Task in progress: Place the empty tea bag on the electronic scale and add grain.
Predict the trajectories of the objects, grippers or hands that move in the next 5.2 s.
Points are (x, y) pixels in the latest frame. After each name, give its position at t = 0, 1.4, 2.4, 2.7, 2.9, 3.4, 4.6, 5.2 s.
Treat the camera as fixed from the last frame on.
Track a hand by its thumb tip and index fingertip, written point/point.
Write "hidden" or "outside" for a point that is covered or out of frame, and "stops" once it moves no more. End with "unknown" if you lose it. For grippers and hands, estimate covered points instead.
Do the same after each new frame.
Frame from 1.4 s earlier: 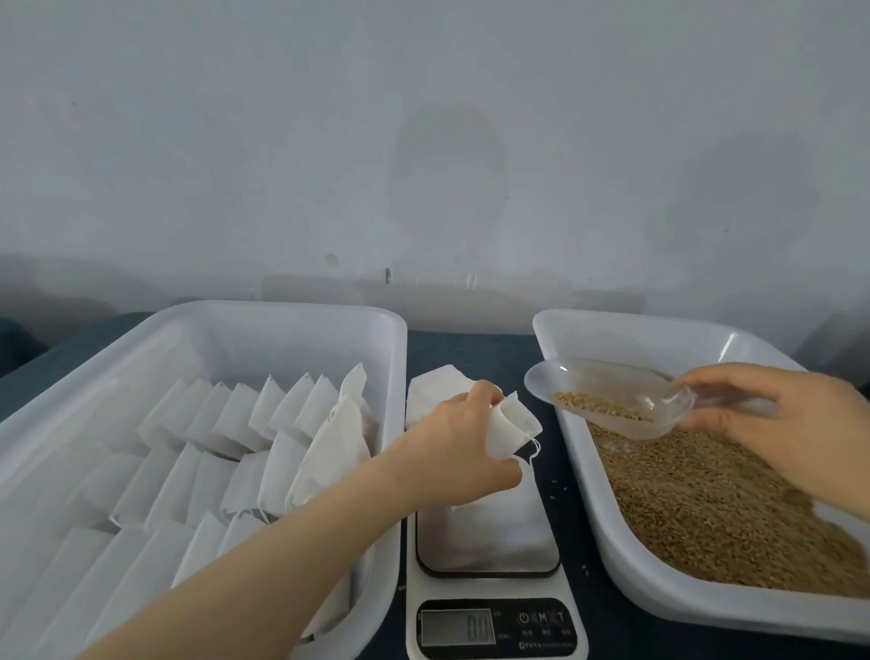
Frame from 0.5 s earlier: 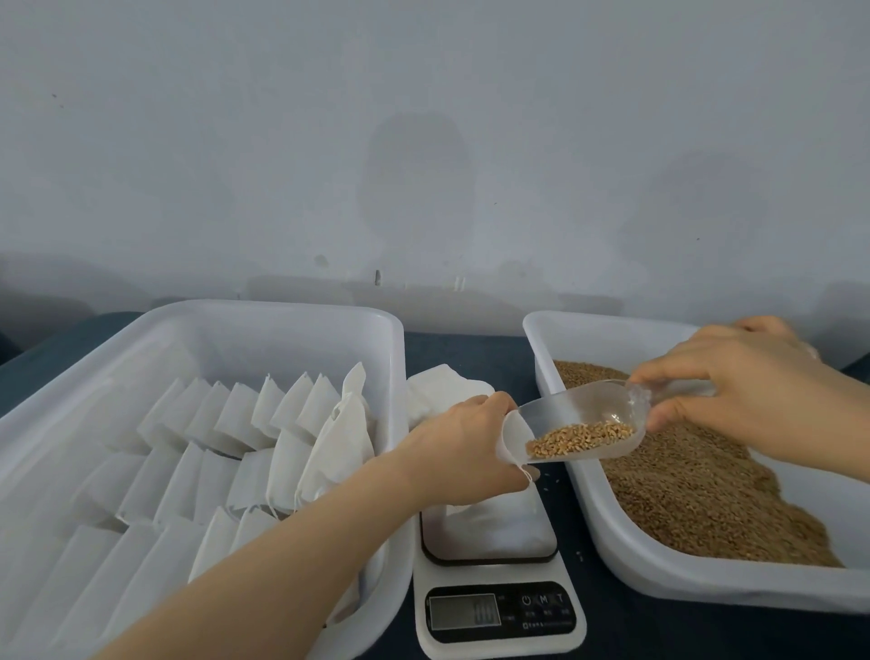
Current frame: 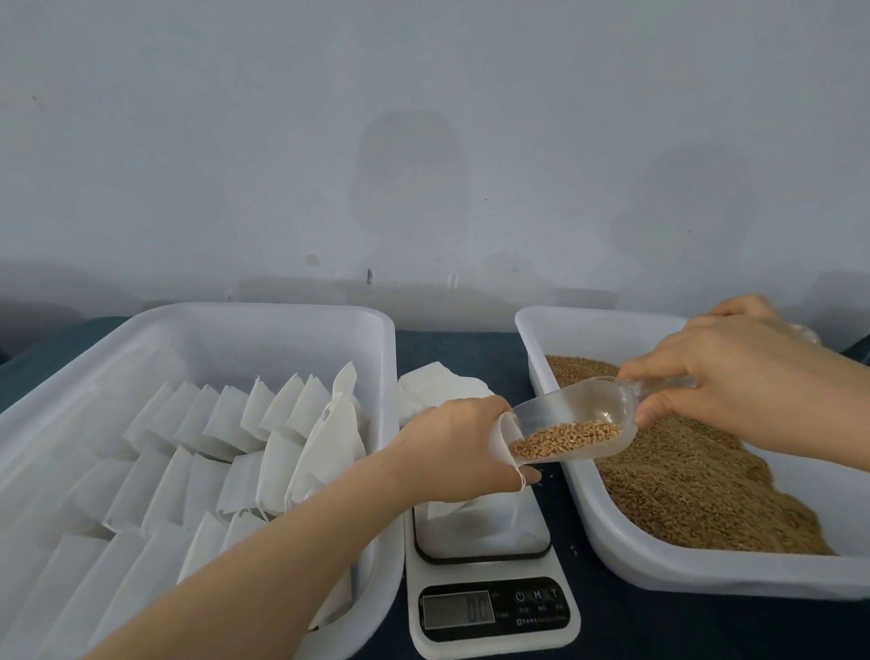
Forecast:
clear plastic scoop: (591, 418) (583, 390) (627, 402) (630, 413) (630, 414) (630, 418) (613, 429) (615, 427)
left hand: (542, 470)/(516, 430) (529, 462)/(509, 425) stops
right hand: (641, 424)/(613, 395) (597, 382)/(605, 350) (631, 417)/(651, 417) (630, 429)/(643, 414) (630, 430)/(642, 419) (634, 442)/(647, 412) (600, 427)/(626, 455) (608, 447)/(615, 432)

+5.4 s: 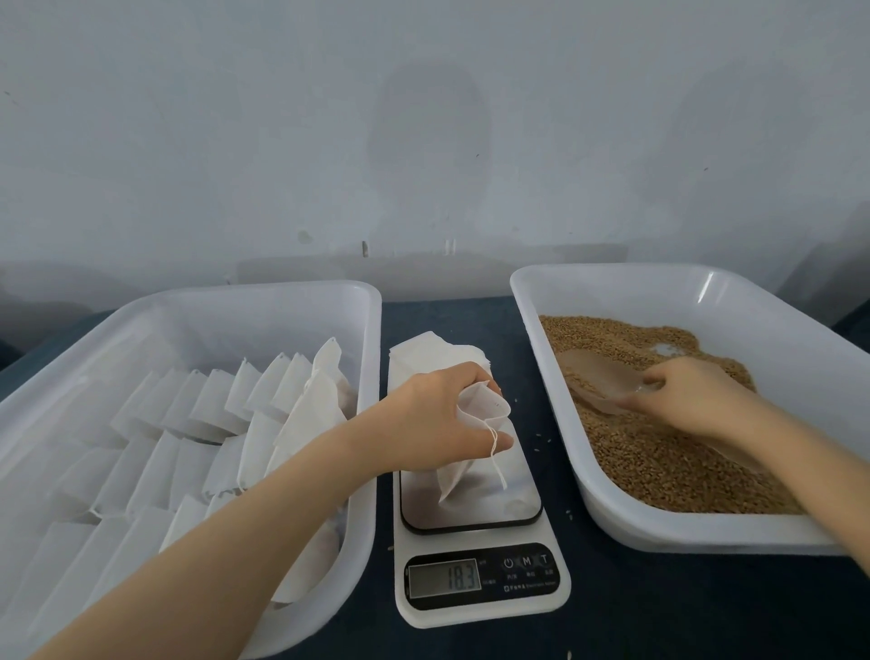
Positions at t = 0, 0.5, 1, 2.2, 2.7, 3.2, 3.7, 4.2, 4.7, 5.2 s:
clear plastic scoop: (614, 382) (656, 373) (591, 371) (533, 357) (647, 314) (623, 394) (645, 414) stops
white drawstring tea bag: (473, 438) (474, 438) (473, 439) (473, 438) (472, 438) (472, 439) (471, 439) (465, 434) (482, 404) (475, 425)
left hand: (508, 431)/(501, 397) (509, 435)/(501, 394) (509, 432)/(497, 390) (512, 426)/(488, 390) (509, 422)/(493, 379) (508, 423)/(492, 382) (511, 424)/(494, 387) (506, 445)/(494, 375) (494, 420)/(482, 367) (473, 395)/(454, 394)
right hand: (609, 394)/(627, 384) (673, 408)/(704, 398) (648, 386)/(618, 328) (562, 344)/(561, 314) (639, 343)/(678, 346) (634, 401)/(662, 414) (498, 394)/(481, 396) (465, 412)/(474, 427) (498, 373)/(487, 379) (476, 420)/(466, 357)

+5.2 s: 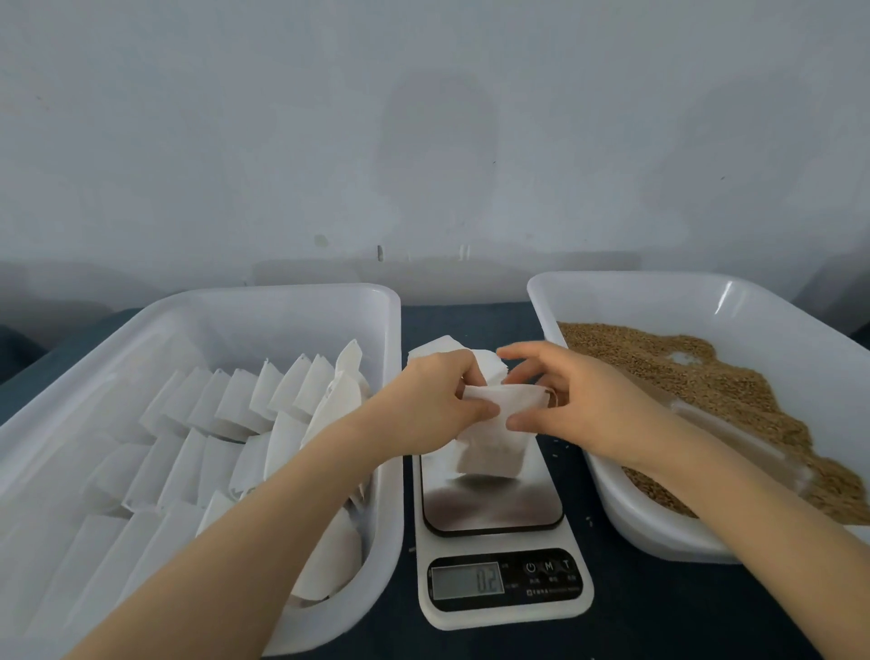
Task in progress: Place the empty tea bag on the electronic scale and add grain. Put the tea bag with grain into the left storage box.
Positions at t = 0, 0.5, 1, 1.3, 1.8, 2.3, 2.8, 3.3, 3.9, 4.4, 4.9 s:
white drawstring tea bag: (498, 429) (491, 431) (488, 432) (487, 433) (488, 434) (487, 434) (486, 434) (486, 434) (487, 433) (503, 403) (492, 378)
left hand: (495, 398)/(477, 397) (483, 411)/(476, 417) (478, 411)/(468, 416) (479, 410)/(467, 416) (477, 411)/(466, 413) (478, 411)/(466, 412) (478, 409)/(467, 412) (478, 411)/(466, 414) (493, 422)/(482, 407) (501, 399)/(485, 401) (478, 366)/(465, 372)
right hand: (499, 423)/(490, 360) (502, 404)/(509, 409) (507, 403)/(506, 406) (508, 403)/(507, 407) (508, 403)/(507, 407) (509, 402)/(507, 407) (508, 403)/(505, 407) (508, 403)/(505, 407) (503, 401)/(501, 409) (518, 346)/(514, 386) (508, 366)/(498, 377)

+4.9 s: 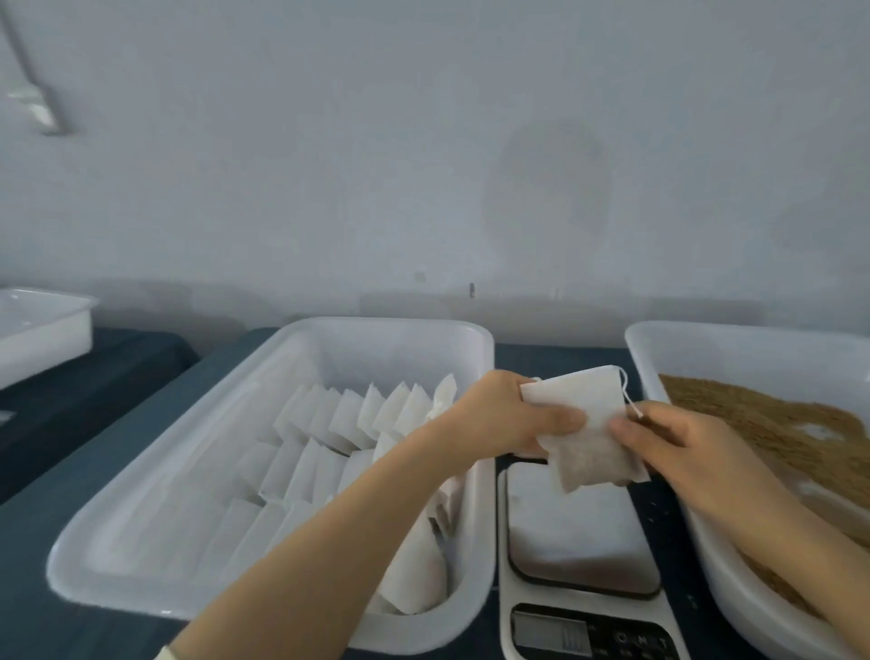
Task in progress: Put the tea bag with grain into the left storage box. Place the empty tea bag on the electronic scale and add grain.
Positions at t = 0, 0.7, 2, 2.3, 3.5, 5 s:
white drawstring tea bag: (589, 429) (326, 356) hidden hidden hidden hidden
white drawstring tea bag: hidden (549, 402) (574, 418) (563, 360) (629, 390) (581, 404)
left hand: (574, 415)/(560, 419) (310, 354)/(310, 367) (529, 414)/(527, 418) (532, 350)/(524, 353) (571, 381)/(589, 401) (595, 422)/(600, 430)
right hand: (607, 420)/(595, 429) (610, 427)/(589, 436) (681, 387)/(652, 392) (671, 389)/(643, 394) (656, 385)/(648, 402) (594, 431)/(573, 422)

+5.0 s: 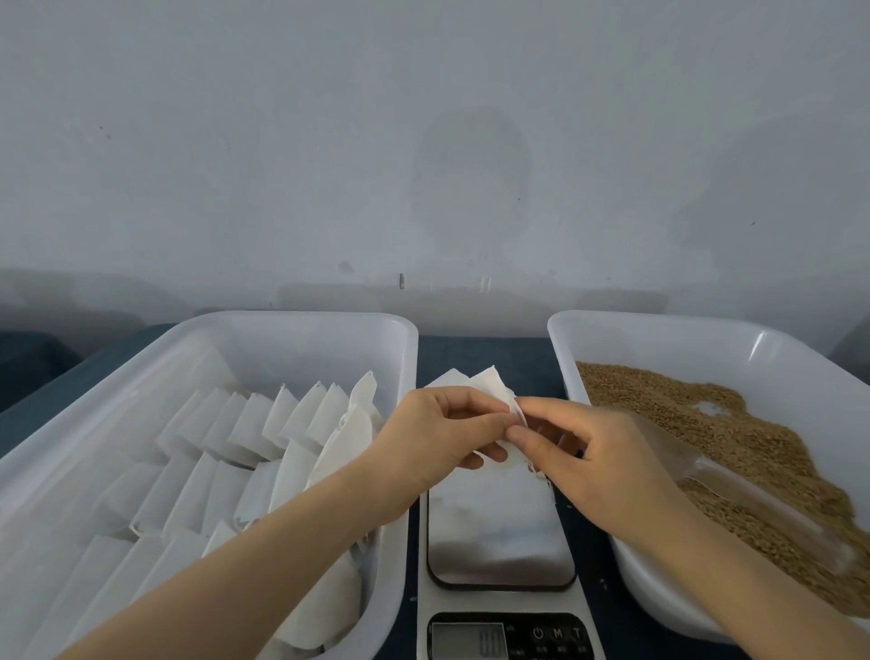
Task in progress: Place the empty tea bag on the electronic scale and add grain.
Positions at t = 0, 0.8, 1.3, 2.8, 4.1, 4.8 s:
clear plastic scoop: (700, 468) (700, 468) (700, 468) (700, 468) (700, 468) (671, 457)
white drawstring tea bag: (495, 401) (492, 405) (517, 391) (505, 428) (488, 446) (495, 455)
left hand: (512, 417)/(517, 426) (528, 444)/(524, 454) (469, 375)/(465, 373) (502, 456)/(524, 387) (535, 471)/(513, 411) (538, 480)/(519, 425)
right hand: (509, 427)/(490, 419) (531, 430)/(527, 445) (557, 409)/(522, 397) (524, 429)/(513, 454) (640, 368)/(636, 396) (664, 454)/(712, 473)

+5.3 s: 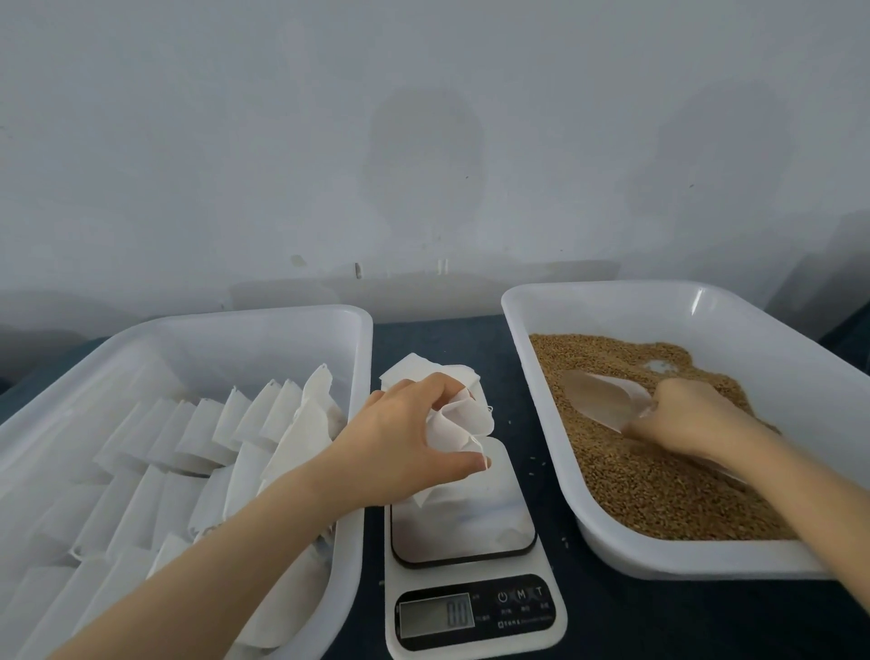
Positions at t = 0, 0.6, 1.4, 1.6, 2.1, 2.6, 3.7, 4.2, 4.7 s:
clear plastic scoop: (621, 406) (608, 414) (617, 385) (613, 380) (603, 381) (564, 410) (513, 411) (505, 388) (644, 273)
white drawstring tea bag: (449, 437) (449, 438) (451, 440) (452, 442) (460, 442) (458, 447) (453, 456) (458, 465) (450, 466)
left hand: (486, 456)/(468, 404) (487, 459)/(468, 405) (491, 462)/(472, 403) (492, 459)/(478, 397) (495, 456)/(482, 383) (498, 452)/(478, 375) (513, 477)/(502, 371) (514, 476)/(498, 383) (501, 466)/(478, 403)
right hand: (620, 428)/(652, 429) (591, 441)/(622, 445) (615, 391)/(656, 431) (606, 412)/(636, 400) (644, 415)/(645, 383) (613, 437)/(597, 392) (540, 417)/(599, 384) (537, 395)/(570, 337) (664, 317)/(717, 269)

